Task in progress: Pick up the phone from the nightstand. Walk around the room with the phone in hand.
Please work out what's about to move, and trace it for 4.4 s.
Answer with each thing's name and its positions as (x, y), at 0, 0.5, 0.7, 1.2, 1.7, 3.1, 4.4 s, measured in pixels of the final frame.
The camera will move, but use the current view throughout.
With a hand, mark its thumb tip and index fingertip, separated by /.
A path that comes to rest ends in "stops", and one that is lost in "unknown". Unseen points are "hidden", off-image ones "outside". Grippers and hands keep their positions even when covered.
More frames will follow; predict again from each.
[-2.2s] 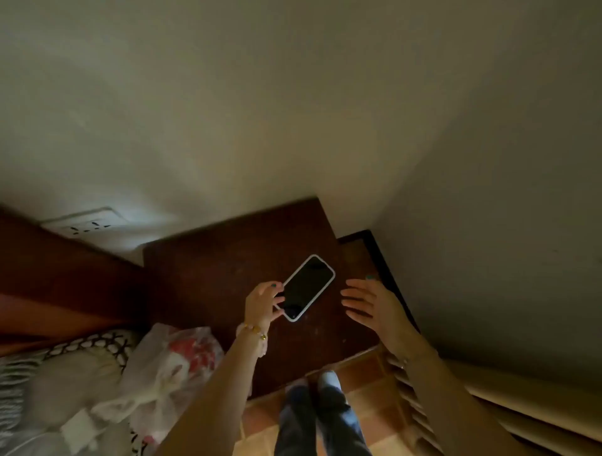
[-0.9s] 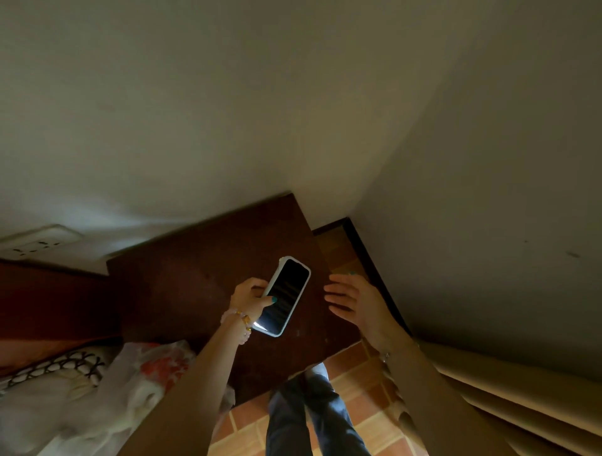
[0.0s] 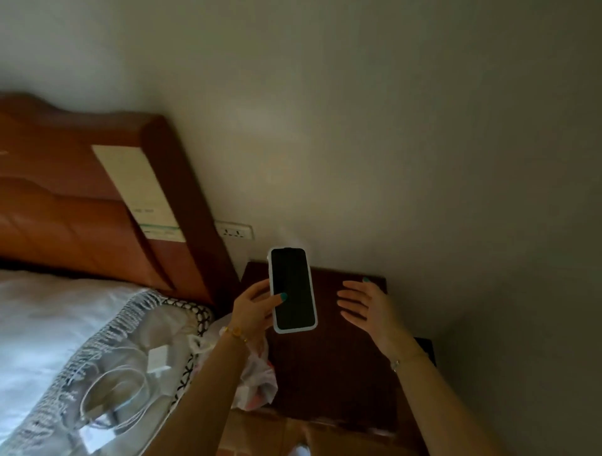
smartphone in pale blue case: (293, 290) (197, 423) outside hidden hidden hidden hidden
left hand: (283, 298)/(279, 283) (191, 432)/(173, 416) outside unknown
right hand: (362, 281)/(342, 285) (265, 334)/(249, 354) (184, 409)/(169, 445) unknown

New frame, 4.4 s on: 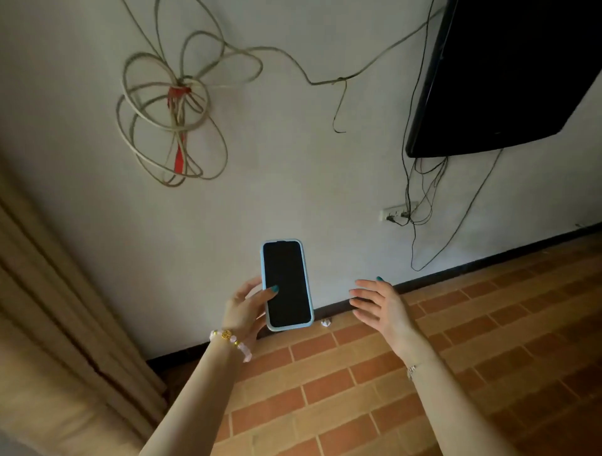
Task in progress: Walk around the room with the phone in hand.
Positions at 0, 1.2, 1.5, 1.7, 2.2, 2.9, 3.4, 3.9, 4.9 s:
smartphone in pale blue case: (287, 285) (497, 191) (542, 176) (564, 168) outside outside outside outside outside
left hand: (277, 292)/(275, 282) (487, 188)/(491, 184) (533, 172)/(535, 171) (555, 165)/(558, 164) outside outside outside outside outside
right hand: (374, 278)/(354, 284) (565, 215)/(548, 216) outside/(587, 192) outside outside outside outside outside outside

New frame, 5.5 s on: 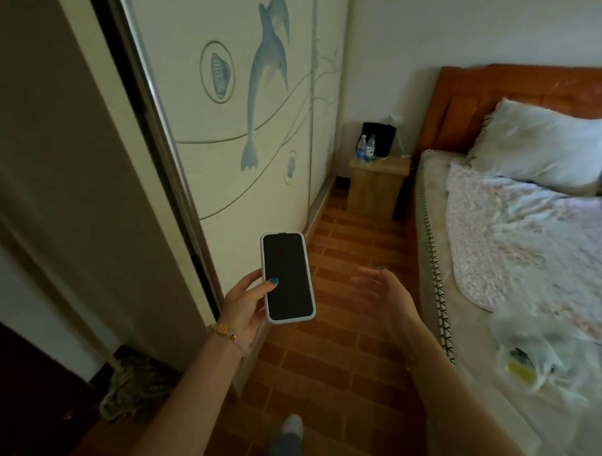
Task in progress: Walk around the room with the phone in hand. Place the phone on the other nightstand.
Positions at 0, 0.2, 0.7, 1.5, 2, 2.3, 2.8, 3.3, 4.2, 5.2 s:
smartphone in pale blue case: (288, 277) (300, 234) (339, 181) (375, 132) (382, 115) (382, 109) (388, 111) (393, 116) (397, 133) (396, 160)
left hand: (276, 282)/(272, 269) (288, 234)/(286, 226) (330, 182)/(331, 176) (371, 132)/(370, 128) (378, 115)/(377, 112) (378, 109)/(378, 107) (385, 110)/(384, 108) (390, 114)/(389, 114) (395, 130)/(395, 129) (385, 153)/(386, 155)
right hand: (378, 271)/(354, 274) (374, 233)/(355, 235) (399, 186)/(382, 187) (415, 138)/(406, 139) (410, 121)/(402, 122) (411, 118)/(404, 119) (414, 114)/(407, 115) (415, 116)/(409, 117) (400, 132)/(399, 134) (399, 160)/(398, 158)

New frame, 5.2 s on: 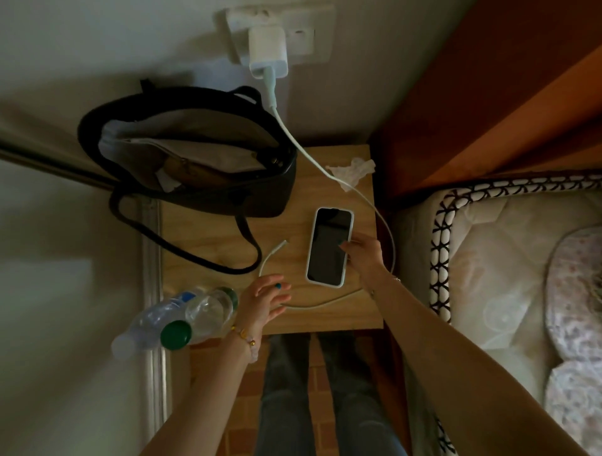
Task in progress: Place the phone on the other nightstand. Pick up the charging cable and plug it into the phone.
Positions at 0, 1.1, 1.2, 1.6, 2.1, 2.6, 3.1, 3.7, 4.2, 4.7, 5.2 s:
smartphone in pale blue case: (329, 246) (327, 248) (327, 248) (327, 248) (327, 248) (327, 248) (327, 248) (327, 247) (328, 247) (334, 247) (322, 229)
white charging cable: (384, 223) (382, 222) (383, 223) (385, 226) (389, 231) (394, 238) (393, 240) (392, 241) (392, 239) (393, 241) (393, 235)
left hand: (282, 285)/(285, 277) (287, 250)/(280, 235) (286, 250)/(275, 236) (278, 251)/(277, 249) (311, 271)/(312, 265) (345, 301)/(328, 295) (339, 313)/(328, 301) (320, 257)/(311, 243) (317, 261)/(310, 249) (324, 256)/(318, 249) (310, 235)/(311, 233)
right hand: (340, 246)/(337, 240) (356, 249)/(350, 242) (358, 252)/(353, 244) (357, 258)/(350, 249) (356, 266)/(348, 257) (342, 295)/(338, 292) (350, 290)/(346, 289) (339, 298)/(339, 292) (345, 297)/(346, 290) (354, 293)/(355, 286) (347, 282)/(347, 275)

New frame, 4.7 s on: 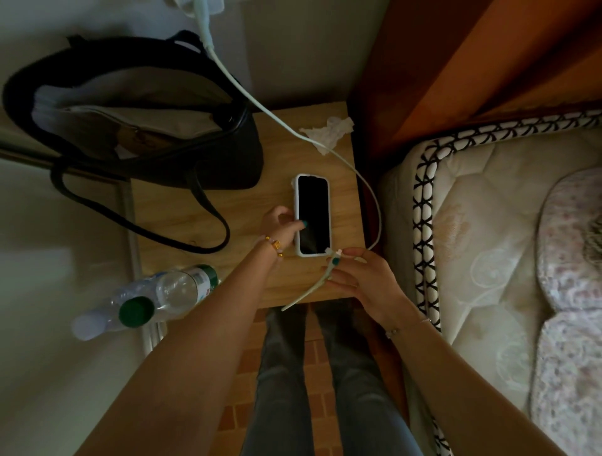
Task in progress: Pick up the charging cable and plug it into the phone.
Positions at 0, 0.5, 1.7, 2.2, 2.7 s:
smartphone in pale blue case: (313, 214) (296, 194) (304, 215) (302, 211) (305, 215)
left hand: (304, 224)/(297, 218) (282, 201)/(284, 200) (298, 226)/(298, 220) (296, 221)/(295, 218) (300, 225)/(302, 222)
right hand: (333, 259)/(336, 252) (321, 246)/(323, 240) (321, 253)/(328, 246) (317, 249)/(318, 246) (317, 268)/(312, 263)

